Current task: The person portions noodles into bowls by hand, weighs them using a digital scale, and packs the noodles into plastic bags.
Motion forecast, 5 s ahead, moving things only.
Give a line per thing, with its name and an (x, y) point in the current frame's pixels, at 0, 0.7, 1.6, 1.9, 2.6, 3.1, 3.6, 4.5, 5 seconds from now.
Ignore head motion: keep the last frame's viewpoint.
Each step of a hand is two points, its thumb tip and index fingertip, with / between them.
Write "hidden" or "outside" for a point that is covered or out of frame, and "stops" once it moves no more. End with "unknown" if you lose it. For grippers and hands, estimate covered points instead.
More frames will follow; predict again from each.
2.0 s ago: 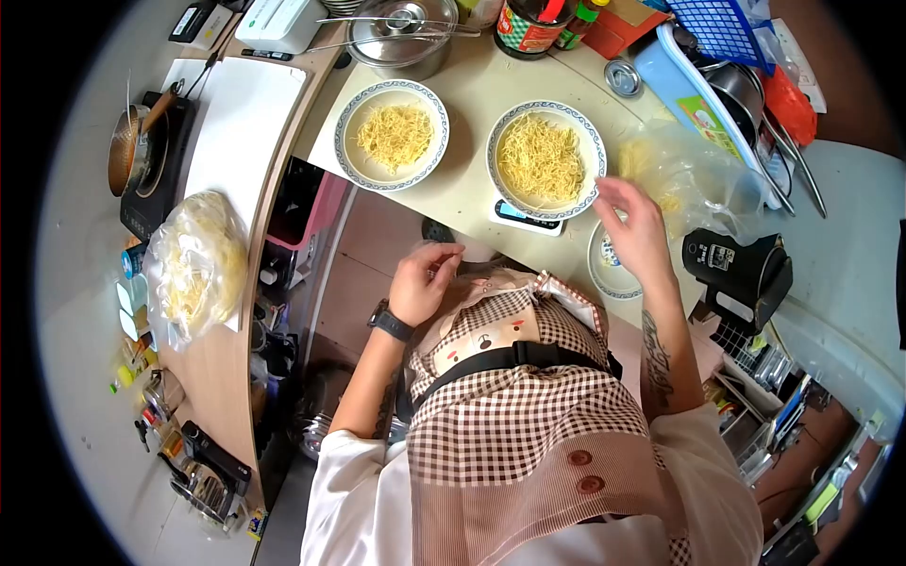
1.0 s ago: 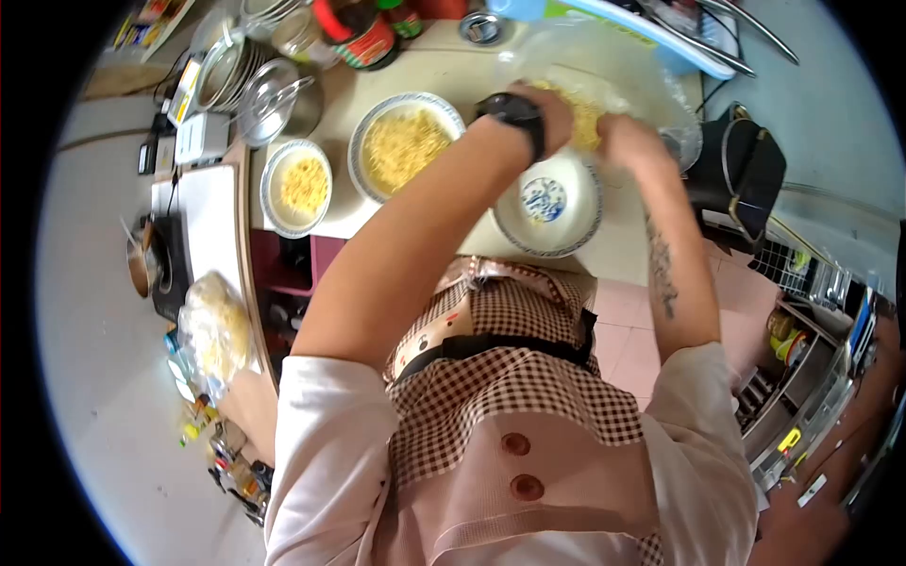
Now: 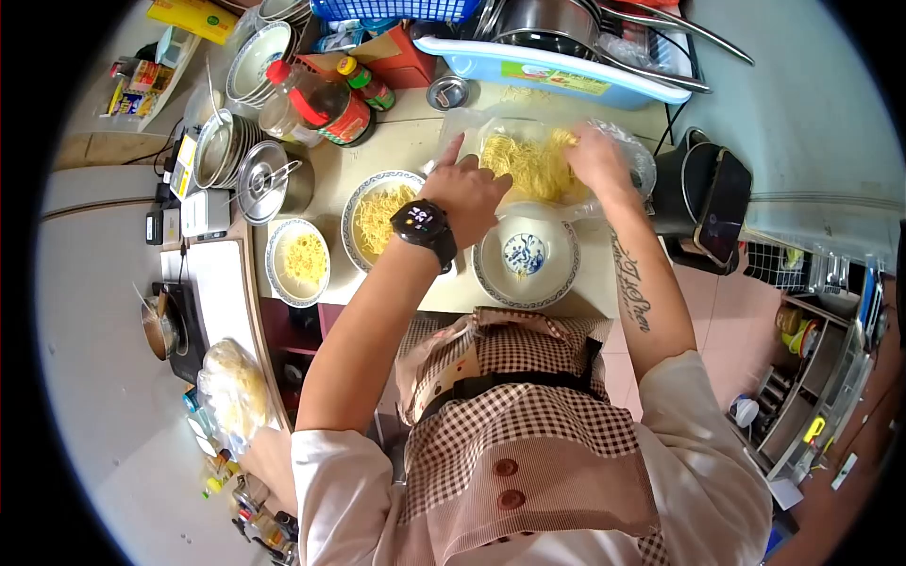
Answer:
small clear plastic bag: hidden hidden outside outside (257, 253) (312, 191) (322, 274) (302, 336) (282, 333)
left hand: (492, 211)/(502, 184) (454, 185)/(450, 190) outside unknown
right hand: (575, 153)/(573, 144) (569, 147)/(562, 134) (555, 230)/(569, 234) (565, 255)/(572, 259) (315, 230)/(313, 224) (341, 212)/(348, 223) (340, 307)/(341, 278) (362, 232)/(354, 202) (390, 234)/(374, 216)

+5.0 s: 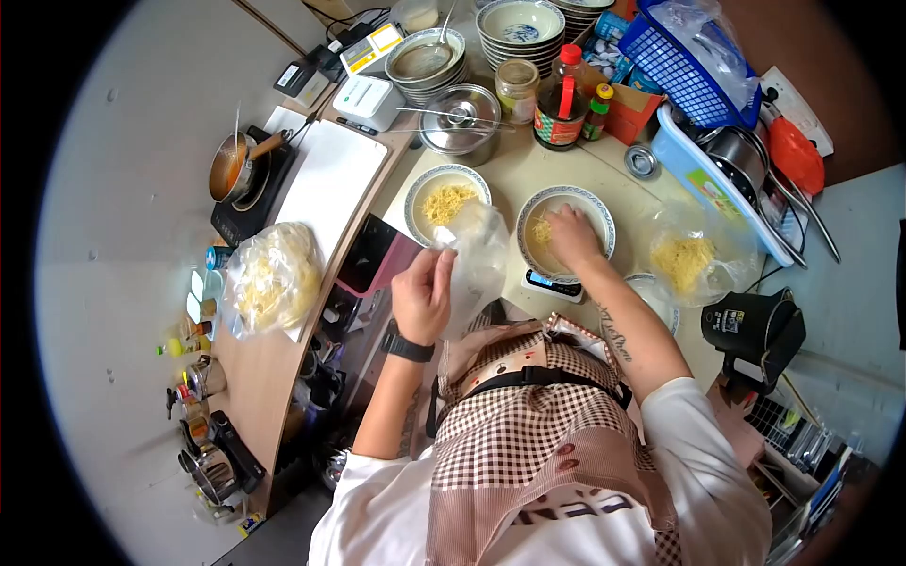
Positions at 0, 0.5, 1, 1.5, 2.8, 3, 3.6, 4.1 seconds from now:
small clear plastic bag: (473, 260) (567, 225) (594, 219) (579, 235) (627, 245) (624, 260) (590, 282) (553, 296)
portion of yellow noodles: (549, 229) (633, 220) (574, 216) (580, 230) (614, 246) (616, 261) (571, 289) (540, 314)
left hand: (451, 255)/(448, 261) (539, 206)/(540, 199) (611, 261)/(622, 256) (548, 218)/(551, 227) (625, 235)/(623, 209) (614, 252)/(609, 247) (599, 306)/(605, 266) (579, 252)/(594, 258)
right hand: (556, 239)/(549, 216) (636, 203)/(622, 181) (592, 205)/(575, 192) (617, 239)/(617, 225) (658, 245)/(644, 240) (650, 235)/(631, 232) (607, 263)/(587, 277) (583, 276)/(582, 277)

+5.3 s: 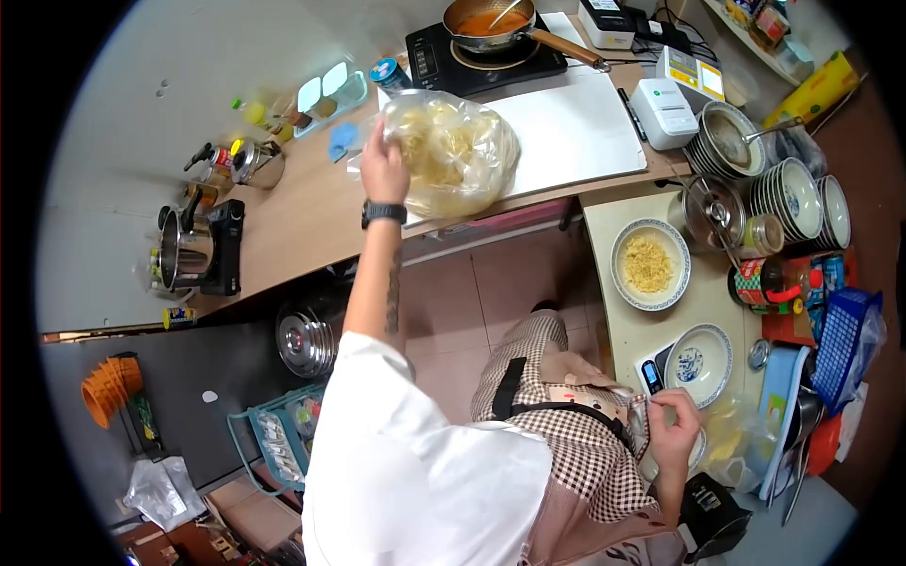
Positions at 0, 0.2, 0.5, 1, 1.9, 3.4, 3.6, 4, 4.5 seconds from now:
large clear plastic bag of loose noodles: (736, 439) (736, 439) (736, 439) (741, 451) (771, 471) stops
portion of yellow noodles: (723, 430) (723, 430) (723, 430) (723, 430) (733, 439) (722, 442) (728, 442) (746, 458) (716, 499)
left hand: (402, 140)/(388, 120) (425, 161)/(419, 137) (405, 144)/(402, 124) (692, 418)/(702, 422) (734, 461)/(758, 441) (750, 444)/(757, 436) (759, 443)/(770, 425) (728, 488)/(751, 450) (697, 515)/(721, 484)
right hand: (652, 404)/(657, 402) (623, 395)/(629, 390) (646, 405)/(648, 403) (722, 455)/(721, 456) (756, 474)/(762, 469) (747, 467)/(752, 460) (756, 471)/(764, 465) (771, 494)/(784, 483) (743, 541)/(762, 522)

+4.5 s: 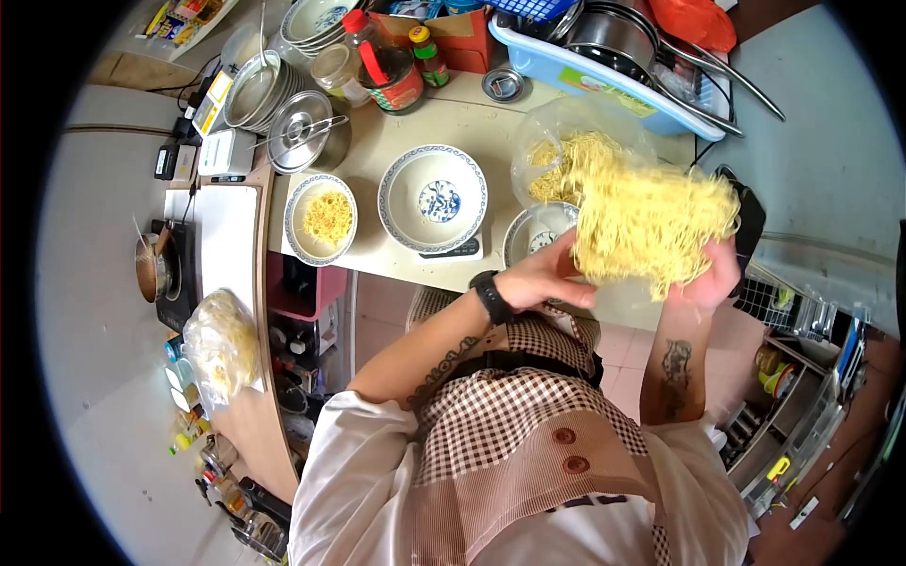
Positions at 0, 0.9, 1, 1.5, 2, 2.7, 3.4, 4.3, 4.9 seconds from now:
large clear plastic bag of loose noodles: (578, 144) (598, 129) (597, 128) (581, 156) stops
portion of yellow noodles: (648, 224) (555, 242) (561, 244) (541, 208) (576, 229) (380, 172) (435, 198) stops
small clump of yellow noodles: hidden hidden hidden hidden hidden (579, 250) (569, 258) (530, 271) (530, 271)
left hand: (590, 302)/(598, 225) (585, 106)/(596, 77) (574, 153)/(590, 122) (546, 209)/(550, 195) (583, 254)/(604, 224) (464, 200)/(468, 116) (407, 204)/(406, 183) (418, 284)/(421, 278) (459, 297)/(462, 285)
right hand: (708, 246)/(700, 188) (574, 244)/(574, 224) (578, 239)/(578, 220) (564, 268)/(557, 247) (571, 251)/(576, 224) (589, 259)/(598, 224) (583, 266)/(595, 234) (518, 238)/(520, 242) (529, 232)/(529, 229)

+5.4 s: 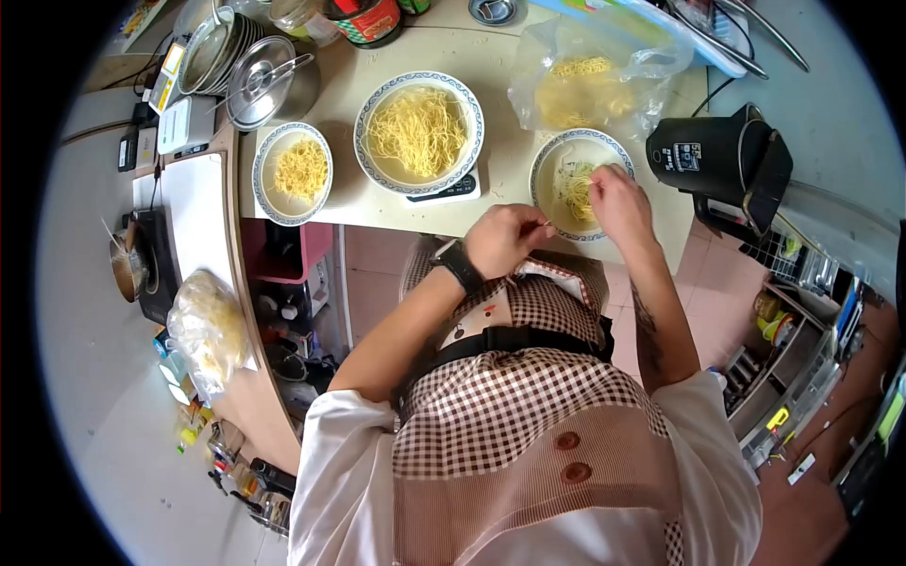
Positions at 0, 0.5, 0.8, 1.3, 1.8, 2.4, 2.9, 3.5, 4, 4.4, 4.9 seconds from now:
small clump of yellow noodles: (580, 194) (568, 160) (560, 162) (605, 199) (599, 183) (689, 220) (844, 315) (375, 131) hidden hidden hidden
left hand: (548, 235)/(543, 230) (608, 194)/(613, 187) (548, 177)/(545, 174) (592, 199)/(611, 168) (566, 172)/(583, 155) (570, 176)/(572, 169) (577, 204)/(581, 185) (486, 300)/(487, 260) (358, 306)/(354, 283) (347, 302)/(344, 280) (351, 294)/(351, 274)
right hand: (596, 183)/(599, 180) (604, 192)/(606, 165) (563, 183)/(573, 148) (627, 179)/(621, 178) (617, 199)/(622, 187) (711, 207)/(709, 193) (884, 328)/(901, 251) (357, 115)/(355, 104) (463, 158)/(471, 148) (468, 170)/(481, 162) (406, 147)/(402, 151)

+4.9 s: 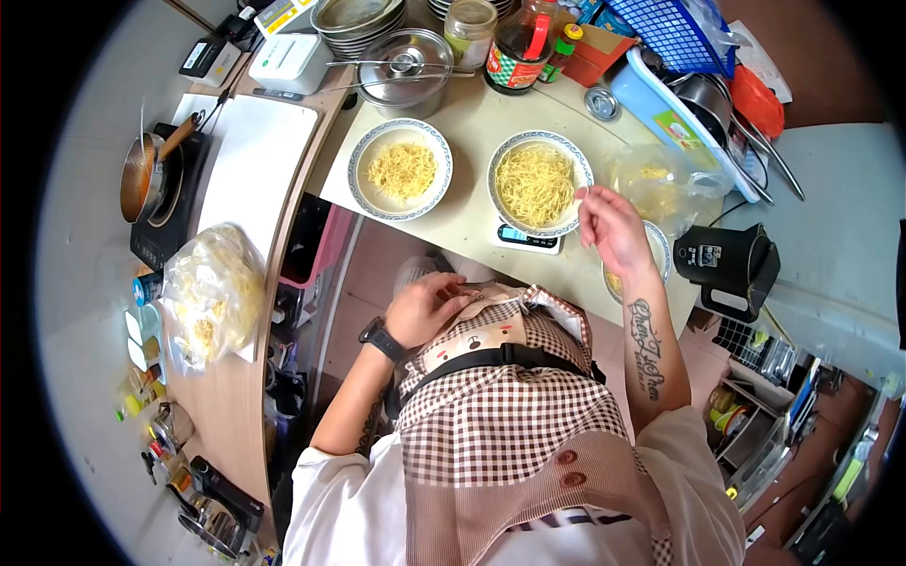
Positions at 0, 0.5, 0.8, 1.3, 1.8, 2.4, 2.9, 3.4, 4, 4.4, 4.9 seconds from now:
small clear plastic bag: hidden hidden hidden (784, 39) (666, 115) (540, 219) (595, 237) (607, 252) (621, 248) (606, 248) (615, 230)
left hand: (465, 302)/(462, 283) (496, 262)/(497, 250) (691, 111)/(676, 104) (788, 5)/(776, 9) (596, 95)/(608, 91) (543, 252)/(552, 253) (591, 264)/(580, 256) (607, 275)/(592, 267) (597, 246)/(590, 254) (598, 242)/(592, 253) (608, 291)/(590, 267)
right hand: (588, 195)/(577, 196) (632, 248)/(629, 249) (666, 278)/(664, 275) (704, 281)/(700, 272) (695, 172)/(676, 155) (586, 240)/(583, 247) (589, 260)/(582, 259) (591, 270)/(596, 273) (614, 263)/(608, 266) (595, 270)/(584, 271) (602, 258)/(593, 266)

